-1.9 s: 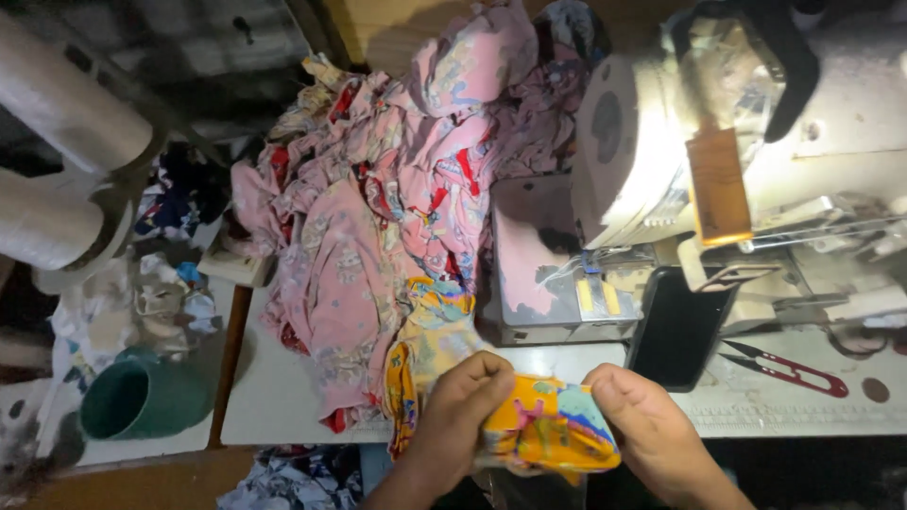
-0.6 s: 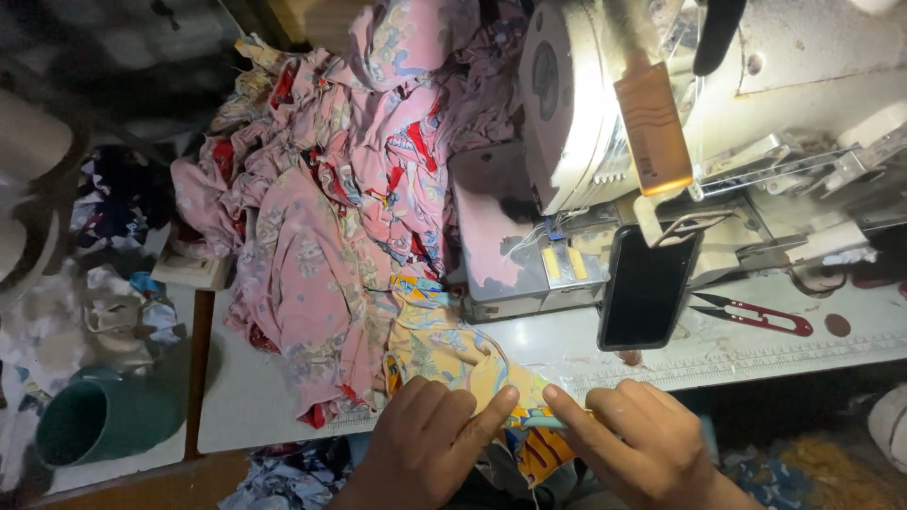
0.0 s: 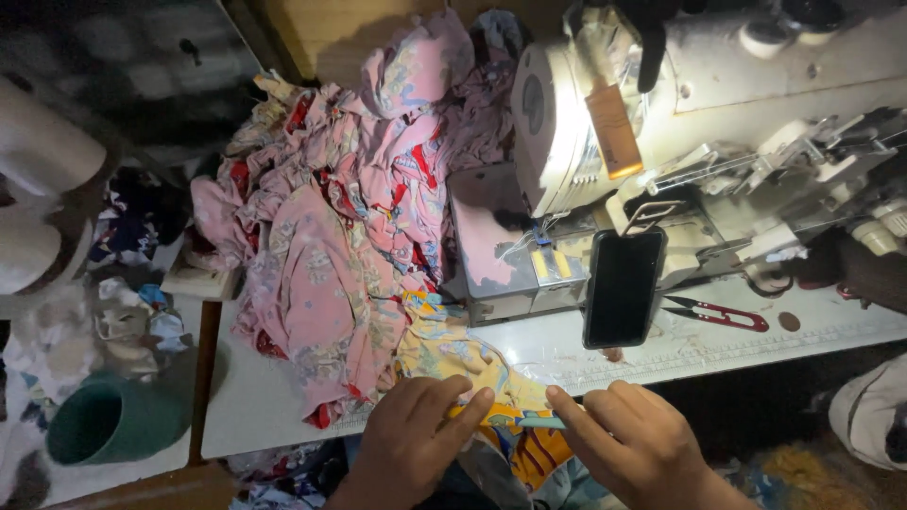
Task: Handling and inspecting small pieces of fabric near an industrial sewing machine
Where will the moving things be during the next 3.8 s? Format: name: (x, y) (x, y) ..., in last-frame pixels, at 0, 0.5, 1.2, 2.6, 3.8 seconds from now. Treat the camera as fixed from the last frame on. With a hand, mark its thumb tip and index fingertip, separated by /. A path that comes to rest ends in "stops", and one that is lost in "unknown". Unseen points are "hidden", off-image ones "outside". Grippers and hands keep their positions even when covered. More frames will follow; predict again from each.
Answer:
yellow dinosaur-print garment: (475, 382) (481, 314) (501, 317) (495, 277) (427, 316)
left hand: (475, 412)/(490, 384) (492, 212)/(473, 228) (502, 206)/(517, 196) (451, 217)/(435, 221) (341, 364)/(346, 351)
right hand: (564, 421)/(551, 390) (530, 301)/(516, 327) (552, 319)/(538, 335) (568, 292)/(546, 333) (492, 337)/(498, 335)

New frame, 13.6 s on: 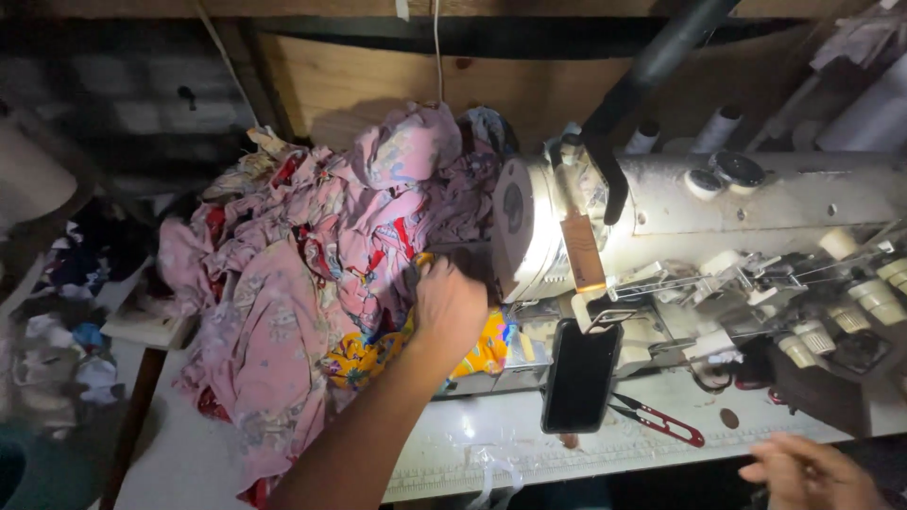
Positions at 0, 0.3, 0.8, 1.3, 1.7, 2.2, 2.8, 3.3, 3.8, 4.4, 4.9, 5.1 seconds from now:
yellow dinosaur-print garment: (439, 348) (423, 319) (412, 370) (408, 368) (414, 375) stops
red thread snips: (660, 421) (648, 415) (576, 399) (502, 371) (513, 435) (552, 417) (539, 438) (527, 427) (508, 439) (512, 433) (510, 442) (512, 443)
left hand: (463, 285)/(459, 285) (408, 238)/(407, 242) (462, 364)/(459, 347) (461, 370)/(463, 362) (461, 430)/(463, 419) (475, 435)/(508, 420) (483, 427)/(507, 405) (478, 437)/(498, 412) (455, 432)/(468, 403) (456, 439)/(468, 403) (462, 437)/(477, 413) (461, 437)/(477, 411)
right hand: (769, 445)/(764, 440) (660, 434)/(652, 412) (565, 396)/(579, 361) (502, 366)/(497, 346) (513, 446)/(496, 435) (528, 423)/(527, 384) (512, 439)/(513, 445) (499, 430)/(503, 441) (483, 453)/(485, 449) (491, 432)/(493, 448) (488, 456)/(492, 457) (488, 459)/(491, 457)

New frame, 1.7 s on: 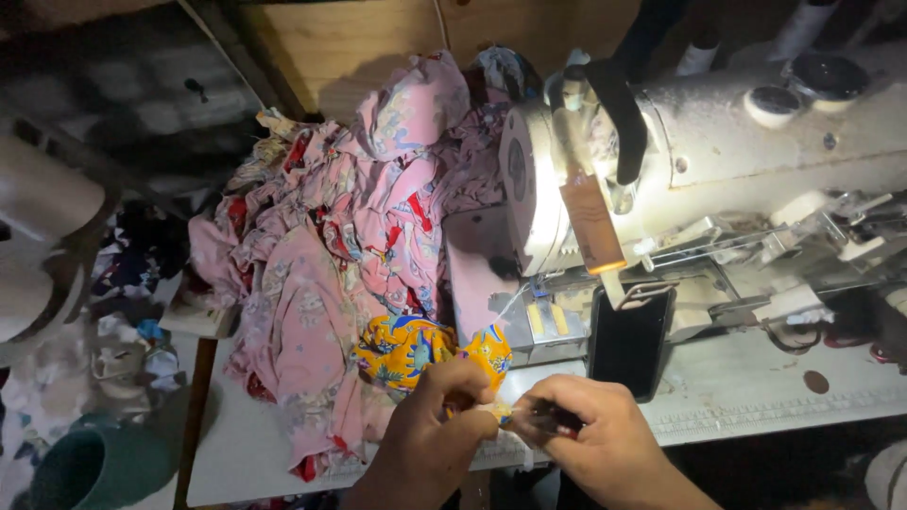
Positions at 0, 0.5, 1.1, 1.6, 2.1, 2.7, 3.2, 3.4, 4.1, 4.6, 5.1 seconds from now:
red thread snips: (546, 418) (590, 396) (575, 419) (560, 410) (537, 425) (541, 418) (538, 430) (539, 432) (558, 412) (544, 426) (589, 422)
left hand: (483, 420)/(484, 408) (491, 432)/(525, 416) (499, 423)/(522, 402) (494, 435)/(512, 410) (475, 423)/(482, 397) (479, 428)/(482, 397) (484, 427)/(494, 406) (482, 428)/(493, 405) (480, 396)/(472, 334) (490, 405)/(483, 341) (508, 421)/(513, 386)
right hand: (544, 432)/(524, 422) (559, 408)/(559, 363) (542, 424)/(545, 430) (527, 416)/(534, 426) (509, 442)/(513, 436) (518, 419)/(523, 434) (515, 445)/(522, 443) (516, 448)/(520, 444) (527, 416)/(528, 388) (521, 437)/(525, 415) (570, 431)/(576, 400)

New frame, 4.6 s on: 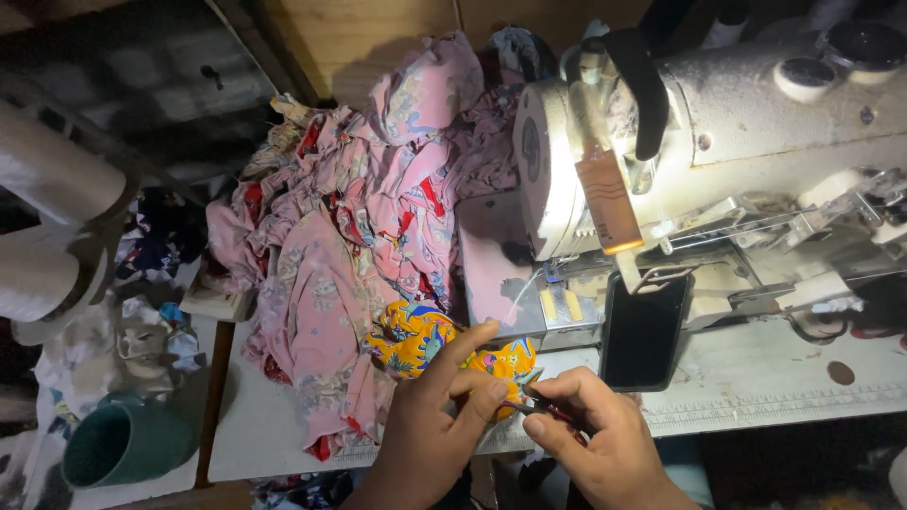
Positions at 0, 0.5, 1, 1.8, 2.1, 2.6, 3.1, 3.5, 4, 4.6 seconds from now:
yellow dinosaur-print garment: (451, 354) (441, 357) (470, 389) (461, 402) (461, 482) outside outside (415, 475) (501, 353) (497, 349)
red thread snips: (556, 411) (601, 408) (763, 339) (786, 346) stops
left hand: (501, 387)/(494, 324) (519, 404)/(524, 369) (399, 362)/(388, 344) (373, 358)/(376, 356) (420, 408)/(423, 406) outside outside (397, 341)/(390, 356) (529, 263)/(511, 269) (538, 249)/(532, 199)
right hand: (532, 421)/(536, 399) (581, 416)/(588, 386) (738, 355)/(749, 329) (534, 454)/(526, 442) outside outside outside outside (580, 411)/(581, 413) (562, 405)/(561, 397)

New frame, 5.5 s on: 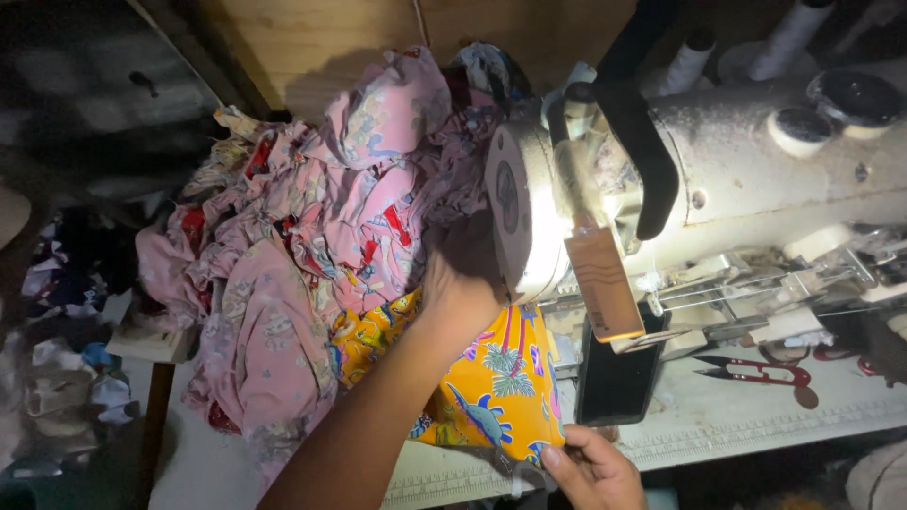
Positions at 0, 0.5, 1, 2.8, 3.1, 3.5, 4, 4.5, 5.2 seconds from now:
yellow dinosaur-print garment: (475, 385) (463, 361) (485, 412) (472, 396) (466, 412) (435, 401) (467, 381) (462, 383) (460, 358)
left hand: (503, 296)/(495, 219) (466, 234)/(464, 206) outside/(423, 373) unknown
right hand: (543, 450)/(540, 433) (545, 387)/(532, 390) (560, 448)/(517, 423) (542, 387)/(536, 399) (553, 406)/(538, 403) (556, 440)/(537, 434) (542, 430)/(525, 410) (557, 450)/(546, 439) (550, 415)/(540, 404)

